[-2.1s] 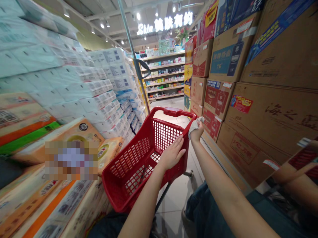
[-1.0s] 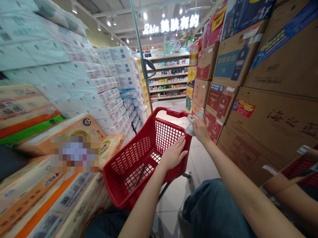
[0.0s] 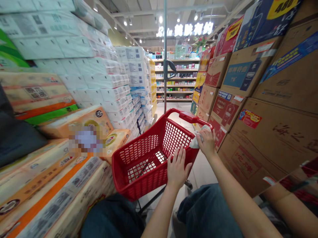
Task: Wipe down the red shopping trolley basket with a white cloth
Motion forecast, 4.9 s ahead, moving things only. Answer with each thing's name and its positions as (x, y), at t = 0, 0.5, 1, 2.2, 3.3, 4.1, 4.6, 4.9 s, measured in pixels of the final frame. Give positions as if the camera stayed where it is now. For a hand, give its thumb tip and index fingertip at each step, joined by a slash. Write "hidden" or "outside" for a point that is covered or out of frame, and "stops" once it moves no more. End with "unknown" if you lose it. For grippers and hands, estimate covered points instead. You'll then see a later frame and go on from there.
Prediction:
white cloth: (197, 139) (211, 135) (212, 137) (214, 134) (200, 146) (209, 138) (210, 137) (185, 151)
left hand: (190, 163)/(186, 149) (194, 172)/(186, 155) (194, 173)/(187, 155) stops
right hand: (198, 134)/(197, 134) (208, 139)/(204, 135) (210, 138)/(206, 134) (212, 137)/(209, 133) (203, 144)/(199, 141) (210, 138)/(207, 134) (213, 138)/(208, 134) (189, 154)/(185, 150)

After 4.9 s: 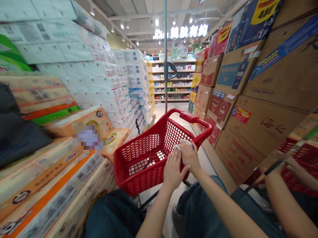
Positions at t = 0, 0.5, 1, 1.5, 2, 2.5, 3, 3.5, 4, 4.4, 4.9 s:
white cloth: (181, 145) (188, 142) (197, 135) (204, 130) (200, 134) (190, 143) (183, 147) (181, 147) (188, 141) (205, 129) (207, 127)
right hand: (185, 148)/(181, 144) (190, 143)/(187, 139) (199, 135)/(197, 132) (209, 130)/(205, 127) (202, 134)/(198, 133) (193, 142)/(189, 140) (188, 146)/(185, 143) (187, 148)/(183, 144) (191, 144)/(187, 139) (207, 131)/(203, 128) (212, 130)/(210, 123)

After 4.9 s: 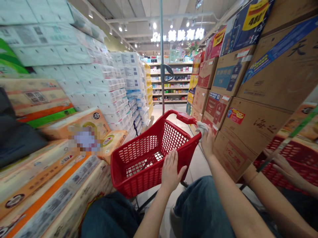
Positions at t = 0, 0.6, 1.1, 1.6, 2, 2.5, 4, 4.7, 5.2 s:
white cloth: (202, 128) (206, 129) (205, 129) (206, 128) (197, 129) (197, 133) (205, 132) (197, 139) (191, 143)
left hand: (185, 166)/(178, 151) (188, 155)/(182, 145) (191, 160)/(185, 144) (190, 158)/(185, 145) (190, 159)/(186, 145) (192, 160)/(186, 146) unknown
right hand: (207, 131)/(205, 124) (207, 135)/(211, 129) (205, 133)/(210, 127) (206, 132)/(211, 126) (200, 132)/(196, 128) (197, 131)/(195, 133) (206, 136)/(210, 131) (195, 143)/(201, 136) (192, 139)/(189, 137)

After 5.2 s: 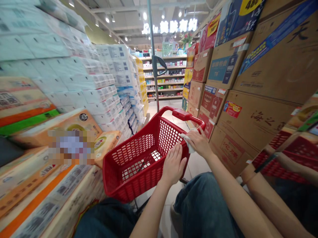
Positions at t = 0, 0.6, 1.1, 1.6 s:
white cloth: (188, 141) (197, 129) (204, 125) (206, 126)
right hand: (189, 137)/(186, 134) (195, 129)/(192, 128) (208, 126)/(208, 120) (206, 131)/(210, 124)

